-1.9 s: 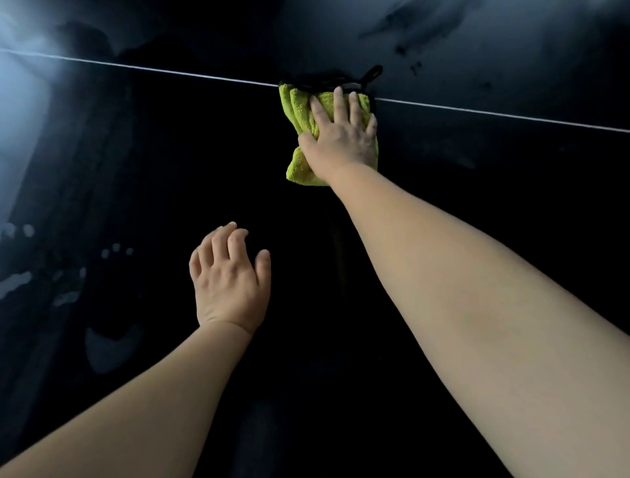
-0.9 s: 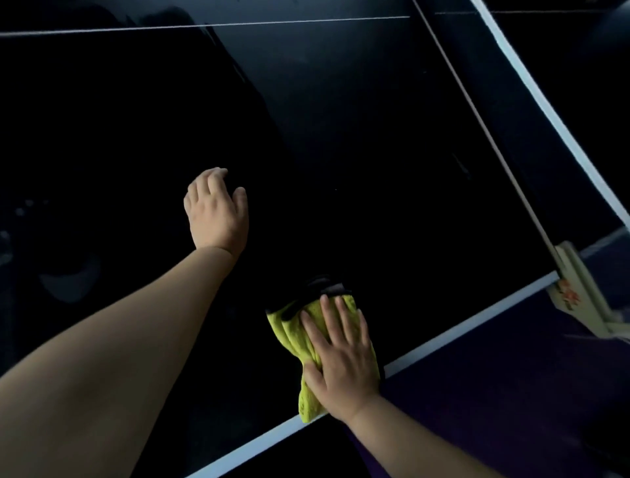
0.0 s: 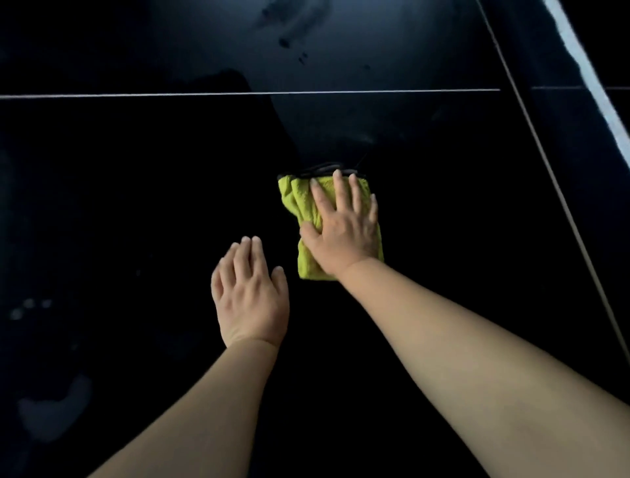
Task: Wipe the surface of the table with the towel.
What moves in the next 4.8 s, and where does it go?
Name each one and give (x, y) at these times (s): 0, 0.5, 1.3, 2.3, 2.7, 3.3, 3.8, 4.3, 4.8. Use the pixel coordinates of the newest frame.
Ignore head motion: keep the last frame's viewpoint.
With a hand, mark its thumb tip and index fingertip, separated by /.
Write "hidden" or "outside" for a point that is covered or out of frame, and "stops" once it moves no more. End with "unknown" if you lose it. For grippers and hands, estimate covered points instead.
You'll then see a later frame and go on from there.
yellow-green towel with black trim: (333, 223) (309, 108) (395, 362) (425, 332) (401, 178) (378, 110) (459, 273) (513, 453) (508, 354)
left hand: (274, 266)/(249, 241) (272, 263)/(249, 240) (289, 280)/(260, 246) (375, 222)/(357, 202) (376, 201)/(354, 188) (372, 202)/(353, 189) (395, 213)/(378, 198) (438, 280)/(425, 258) (425, 252)/(413, 223)
right hand: (304, 222)/(315, 178) (278, 106)/(288, 73) (371, 368)/(375, 318) (391, 325)/(404, 274) (376, 175)/(380, 140) (362, 113)/(360, 80) (436, 278)/(439, 233) (487, 463)/(489, 402) (479, 354)/(482, 301)

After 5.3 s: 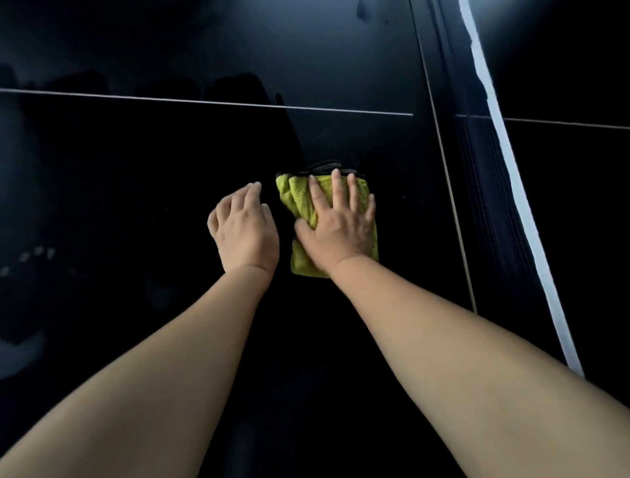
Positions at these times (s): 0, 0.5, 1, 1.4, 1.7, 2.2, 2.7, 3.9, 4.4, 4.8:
yellow-green towel with black trim: (330, 221) (319, 116) (359, 247) (387, 461) outside (407, 363) (380, 173) (453, 417) outside (448, 356)
left hand: (264, 202)/(254, 181) (267, 201)/(258, 183) (273, 204)/(264, 190) (346, 318)/(346, 294) (344, 351)/(342, 321) (321, 245)/(309, 218) (321, 238)/(305, 216) (340, 270)/(326, 238) (357, 284)/(344, 248) (314, 199)/(297, 167)
right hand: (297, 219)/(312, 175) (292, 113)/(300, 78) (333, 252)/(340, 205) (356, 462)/(365, 391) outside (375, 361)/(386, 304) (355, 167)/(369, 131) (428, 410)/(443, 357) outside (419, 350)/(433, 301)

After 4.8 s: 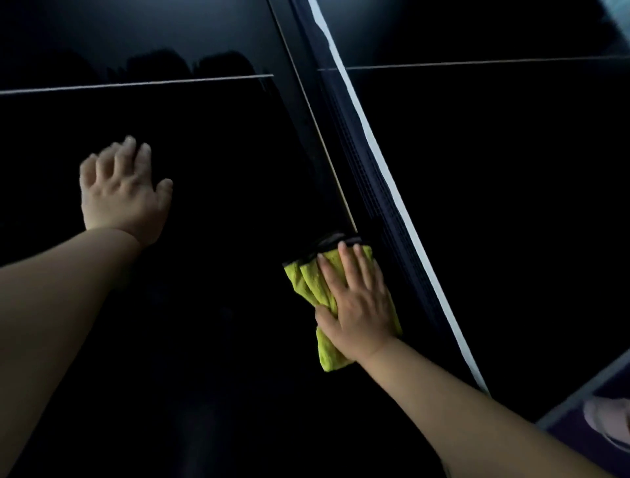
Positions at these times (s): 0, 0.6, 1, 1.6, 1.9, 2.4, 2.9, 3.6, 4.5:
yellow-green towel with black trim: (344, 301) (277, 94) (239, 81) outside outside (63, 146) (287, 124) (112, 167) outside
left hand: (168, 176)/(140, 144) (167, 172)/(142, 151) (137, 158)/(133, 137) outside outside outside (198, 191)/(167, 157) outside outside
right hand: (318, 304)/(322, 253) (252, 89)/(256, 52) (213, 66)/(226, 39) outside outside (24, 154)/(8, 104) (269, 124)/(270, 87) (83, 169)/(104, 126) outside

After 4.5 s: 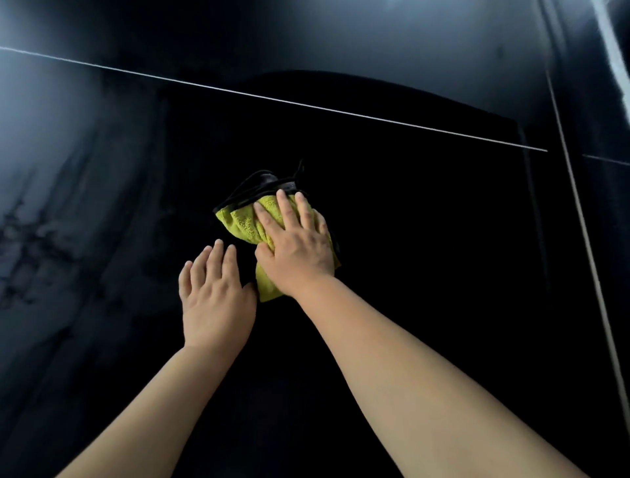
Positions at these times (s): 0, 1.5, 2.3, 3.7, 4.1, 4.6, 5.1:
yellow-green towel with black trim: (281, 234) (470, 314) (217, 349) (530, 457) (313, 392) (183, 453) outside
left hand: (247, 278)/(227, 238) (311, 353)/(295, 308) (147, 407)/(133, 359) outside/(350, 455) outside/(133, 461) outside outside
right hand: (260, 239)/(259, 198) (454, 310)/(486, 286) (187, 363)/(198, 308) (508, 453)/(543, 418) (284, 388)/(317, 345) (147, 476)/(154, 411) outside/(414, 436)

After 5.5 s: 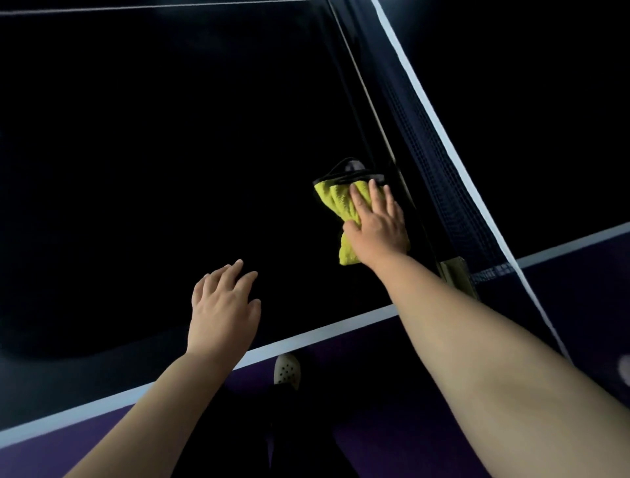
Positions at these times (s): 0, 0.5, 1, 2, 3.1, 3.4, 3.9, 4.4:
yellow-green towel with black trim: (362, 212) (359, 259) (123, 287) (294, 281) (108, 372) outside outside outside
left hand: (255, 299)/(251, 273) (185, 343)/(187, 315) outside (208, 355)/(202, 322) outside outside outside outside
right hand: (350, 218)/(354, 182) (345, 263)/(365, 229) (99, 296)/(111, 249) (280, 293)/(278, 252) (70, 388)/(104, 331) outside outside outside

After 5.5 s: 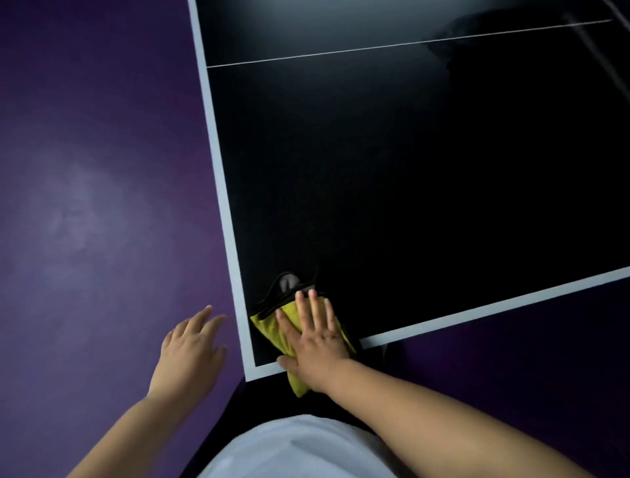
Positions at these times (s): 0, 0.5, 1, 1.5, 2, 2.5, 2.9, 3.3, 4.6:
yellow-green towel with black trim: (302, 333) (306, 324) (477, 248) (513, 215) (333, 253) (262, 276) (349, 230) (457, 186) (235, 234)
left hand: (223, 343)/(223, 308) (269, 322)/(268, 292) (369, 273)/(365, 251) (358, 280)/(352, 262) (247, 313)/(249, 289) (211, 313)/(215, 296) (285, 267)/(282, 246) (390, 223)/(384, 203) (205, 278)/(198, 257)
right hand: (278, 354)/(279, 305) (298, 337)/(284, 299) (462, 255)/(469, 221) (494, 213)/(510, 191) (309, 263)/(319, 227) (245, 288)/(238, 252) (335, 236)/(332, 205) (444, 190)/(450, 163) (214, 248)/(206, 215)

